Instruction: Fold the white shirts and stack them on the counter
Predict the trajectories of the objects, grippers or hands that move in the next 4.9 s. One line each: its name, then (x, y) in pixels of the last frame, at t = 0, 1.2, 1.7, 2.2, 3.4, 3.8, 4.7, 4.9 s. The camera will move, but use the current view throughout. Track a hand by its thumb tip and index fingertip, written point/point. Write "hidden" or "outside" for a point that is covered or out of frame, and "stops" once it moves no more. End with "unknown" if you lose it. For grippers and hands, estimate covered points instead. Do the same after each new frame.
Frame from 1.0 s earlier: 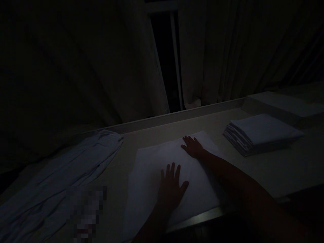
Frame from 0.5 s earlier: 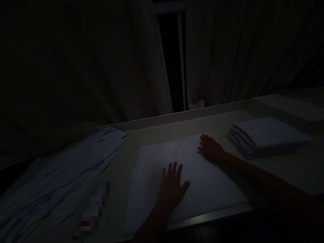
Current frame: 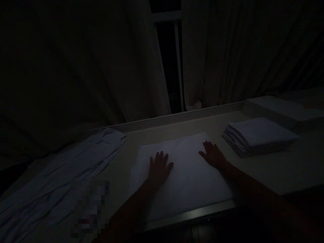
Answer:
white shirt: (178, 174) hidden hidden (177, 177) (177, 177) (177, 177) (183, 180) (183, 183)
right hand: (201, 153)/(204, 144) (201, 152)/(204, 143) (201, 152)/(204, 143) (201, 153)/(204, 143) (236, 205)/(228, 186) (242, 207)/(233, 188) (246, 208)/(237, 191) (249, 208)/(239, 191)

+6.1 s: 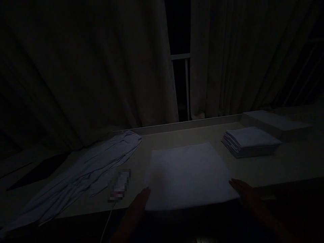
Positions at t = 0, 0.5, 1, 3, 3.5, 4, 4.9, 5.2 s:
white shirt: (187, 175) (186, 178) (187, 181) (186, 168) (187, 169) (184, 167) stops
left hand: (142, 204)/(150, 191) (140, 209)/(148, 195) (139, 211)/(146, 200) (151, 177)/(146, 171) (151, 178)/(147, 171) (151, 178)/(148, 172) (180, 189)/(181, 185) (180, 187)/(179, 187)

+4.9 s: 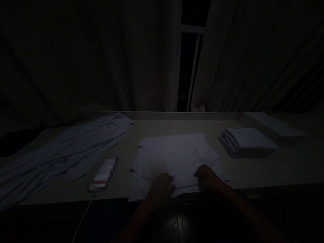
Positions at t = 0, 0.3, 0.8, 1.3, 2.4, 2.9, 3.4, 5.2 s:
left hand: (172, 185)/(173, 181) (171, 182)/(170, 182) (170, 181)/(173, 178) (186, 177)/(188, 173) (182, 192)/(185, 176) (174, 200)/(183, 186) (179, 208)/(184, 186) (139, 172)/(137, 171)
right hand: (201, 177)/(196, 175) (197, 177)/(197, 177) (199, 180)/(202, 183) (196, 183)/(197, 181) (196, 194)/(192, 191) (198, 194)/(197, 178) (212, 170)/(211, 162) (214, 166)/(218, 158)

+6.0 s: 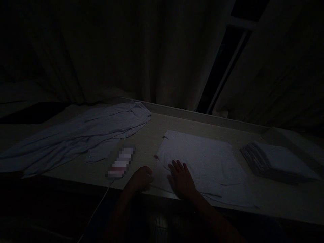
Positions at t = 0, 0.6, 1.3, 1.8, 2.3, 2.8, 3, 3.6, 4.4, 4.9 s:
left hand: (152, 178)/(152, 174) (157, 167)/(154, 175) (153, 174)/(152, 171) (155, 178)/(151, 174) (153, 178)/(149, 176) (155, 179)/(149, 177) (154, 179)/(149, 177) (195, 178)/(191, 179) (253, 199)/(254, 187) (248, 194)/(248, 181)
right hand: (169, 177)/(169, 165) (169, 176)/(169, 165) (173, 174)/(173, 163) (201, 180)/(202, 168) (216, 207)/(214, 198) (211, 200)/(208, 197) (211, 200)/(207, 198) (257, 206)/(259, 197) (261, 207)/(255, 202) (268, 212)/(260, 204)

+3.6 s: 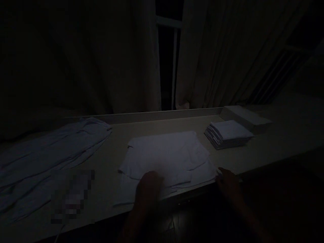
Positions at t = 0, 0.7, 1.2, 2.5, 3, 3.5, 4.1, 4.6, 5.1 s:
white shirt: (166, 163) (164, 163) (162, 162) (159, 163) (163, 163) (161, 166) stops
left hand: (161, 179)/(158, 181) (214, 173)/(214, 163) (210, 170)/(209, 159) (211, 175)/(209, 161) (168, 165)/(167, 158) (117, 170)/(114, 165) (123, 167)/(120, 169) (125, 164)/(125, 170) (126, 163)/(127, 168)
right hand: (218, 177)/(218, 169) (221, 176)/(217, 174) (225, 178)/(220, 174) (217, 178)/(213, 174) (217, 178)/(213, 176) (214, 180)/(212, 177) (212, 178)/(212, 176) stops

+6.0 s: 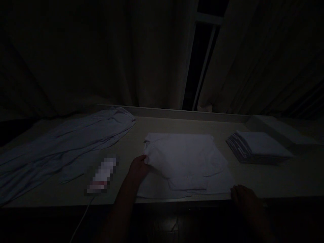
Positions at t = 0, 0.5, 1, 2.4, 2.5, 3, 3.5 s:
left hand: (152, 153)/(152, 152) (154, 167)/(153, 157) unknown
right hand: (234, 193)/(233, 191) (233, 193)/(233, 190) (235, 192)/(233, 189) (233, 192)/(232, 189) (233, 192)/(233, 188) (219, 173)/(218, 167) (218, 170)/(219, 166)

